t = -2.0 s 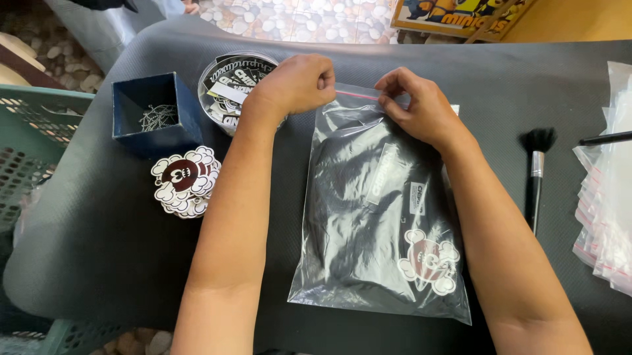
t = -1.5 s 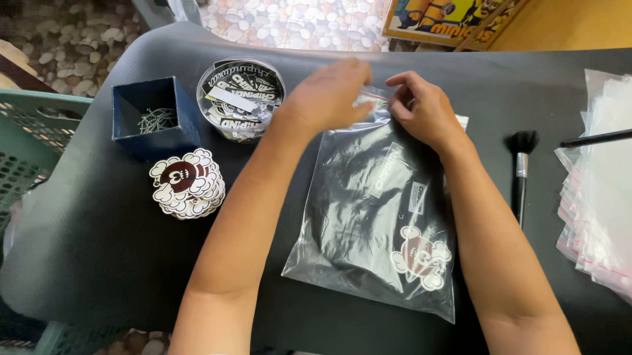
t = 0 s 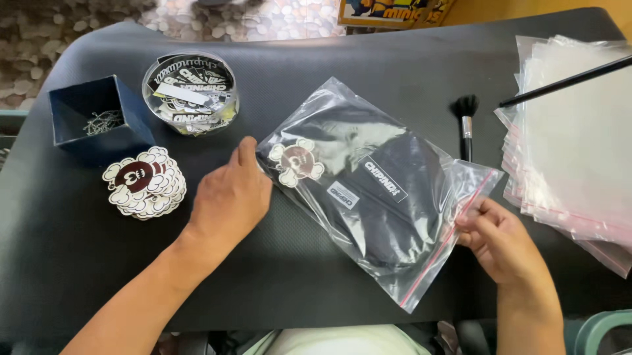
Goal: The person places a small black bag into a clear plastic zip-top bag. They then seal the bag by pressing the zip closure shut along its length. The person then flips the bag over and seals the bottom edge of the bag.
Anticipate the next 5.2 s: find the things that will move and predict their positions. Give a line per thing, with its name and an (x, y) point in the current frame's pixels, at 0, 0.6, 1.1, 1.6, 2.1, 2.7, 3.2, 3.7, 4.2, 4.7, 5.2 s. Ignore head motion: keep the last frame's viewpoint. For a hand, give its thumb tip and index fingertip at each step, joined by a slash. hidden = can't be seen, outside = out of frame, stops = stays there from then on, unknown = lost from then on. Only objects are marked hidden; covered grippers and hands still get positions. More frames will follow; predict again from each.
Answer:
clear zip-top bag containing a black pouch: (373, 189) (362, 163) (362, 160) (359, 126) stops
left hand: (257, 174)/(250, 144) (331, 186)/(323, 171) (335, 235)/(359, 264) (336, 194)/(358, 205) (371, 220)/(377, 204) (368, 204)/(363, 208) (372, 212)/(363, 211) (365, 208)/(358, 215) (364, 208)/(363, 211) (363, 206)/(361, 210) (359, 205)/(344, 209)
right hand: (460, 222)/(463, 215) (411, 242)/(378, 260) (434, 233)/(408, 234) (432, 201)/(419, 200) (422, 226)/(422, 208) (424, 216)/(424, 205) (402, 212)/(401, 209) (396, 215)/(394, 213) (387, 212)/(384, 212) stops

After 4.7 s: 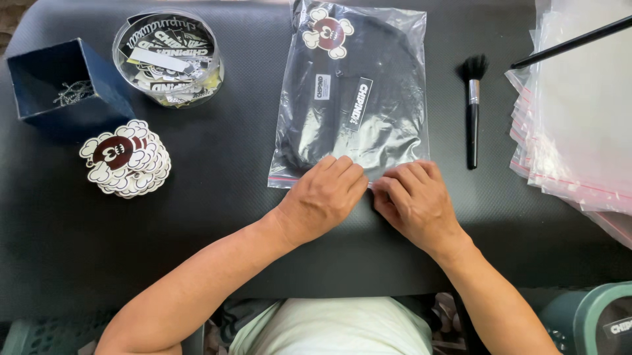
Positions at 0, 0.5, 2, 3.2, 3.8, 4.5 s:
left hand: (357, 180)/(355, 184) (352, 178)/(337, 183) (349, 176)/(337, 174) stops
right hand: (377, 188)/(377, 184) (379, 183)/(381, 181) (367, 181)/(371, 177) (370, 177)/(373, 171) (367, 177)/(367, 173) (363, 175)/(365, 174)

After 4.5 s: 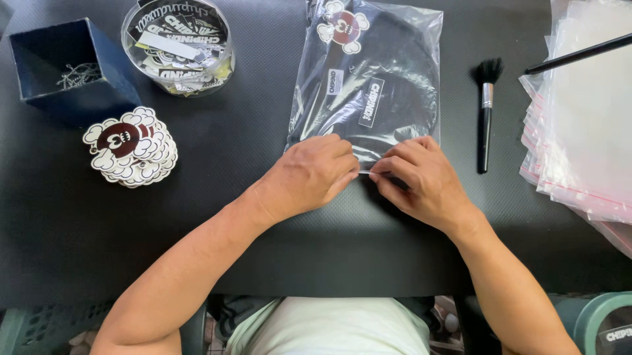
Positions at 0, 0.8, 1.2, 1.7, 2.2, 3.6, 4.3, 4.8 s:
left hand: (356, 176)/(347, 172) (362, 174)/(360, 171) (364, 176)/(357, 176) (362, 172)/(355, 174) (363, 174)/(354, 178) (344, 189)/(337, 199) (341, 188)/(338, 194) (342, 188)/(342, 193)
right hand: (374, 174)/(377, 173) (376, 174)/(377, 174) (376, 176)/(377, 176) (378, 171)/(380, 172) (381, 176)/(381, 174) (398, 196)/(391, 192) (399, 202)/(391, 190) (383, 201)/(376, 191)

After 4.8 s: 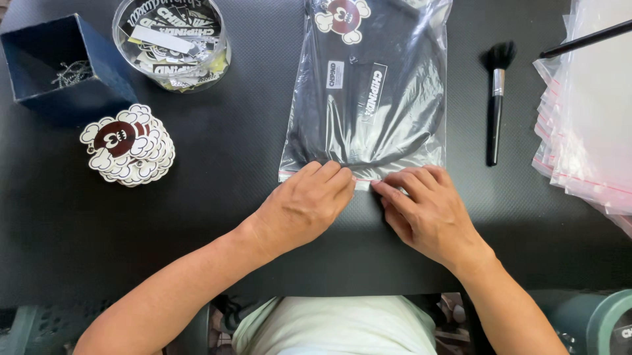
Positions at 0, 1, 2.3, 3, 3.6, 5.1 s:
left hand: (342, 185)/(342, 189) (342, 183)/(336, 195) (341, 179)/(337, 190) (341, 181)/(338, 192) (348, 181)/(349, 175) (342, 173)/(339, 180)

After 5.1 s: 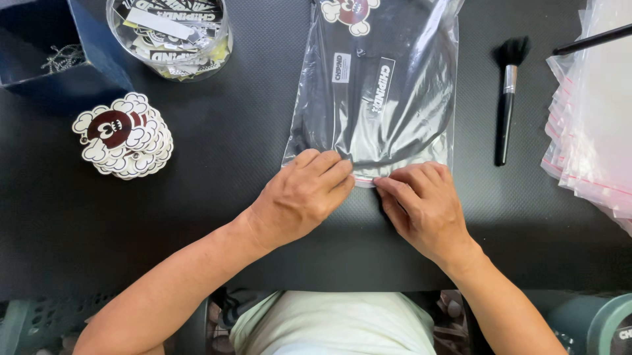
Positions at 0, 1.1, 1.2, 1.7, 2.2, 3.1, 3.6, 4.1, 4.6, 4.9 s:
left hand: (348, 170)/(343, 177) (344, 180)/(336, 192) (343, 178)/(336, 190) (339, 190)/(337, 197) (353, 191)/(342, 194) (349, 195)/(341, 195) (348, 198)/(345, 195) (367, 206)/(350, 189) (357, 207)/(337, 181) (345, 200)/(335, 176)
right hand: (383, 186)/(380, 185) (382, 191)/(378, 185) (383, 191)/(379, 186) (384, 197)/(377, 187) (383, 205)/(371, 184) (404, 203)/(390, 181) (401, 205)/(387, 180) (396, 206)/(381, 184) (394, 203)/(379, 185) (393, 208)/(380, 187)

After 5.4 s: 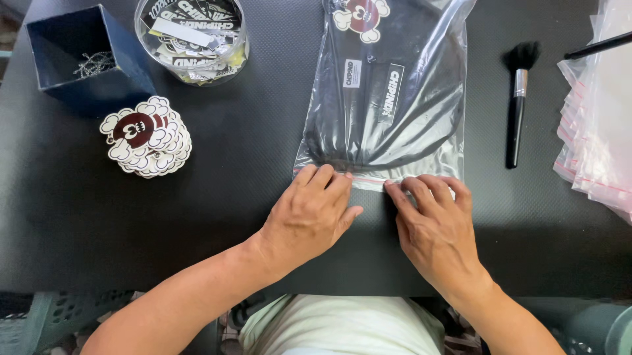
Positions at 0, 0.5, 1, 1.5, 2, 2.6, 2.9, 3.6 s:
clear zip-top bag containing a black pouch: (387, 87) (389, 87) (390, 87) (390, 88) (394, 88) (396, 89) (398, 90) (408, 93)
left hand: (364, 207)/(351, 179) (364, 213)/(348, 184) (344, 201)/(346, 180) (302, 176)/(308, 177) (309, 166)/(310, 174) (351, 198)/(356, 182) (390, 180)/(385, 178) (362, 172)/(356, 193)
right hand: (402, 208)/(388, 185) (416, 207)/(398, 181) (455, 204)/(474, 171) (456, 211)/(462, 181) (421, 203)/(436, 179) (416, 186)/(419, 182) (425, 185)/(427, 181) (423, 184)/(421, 186)

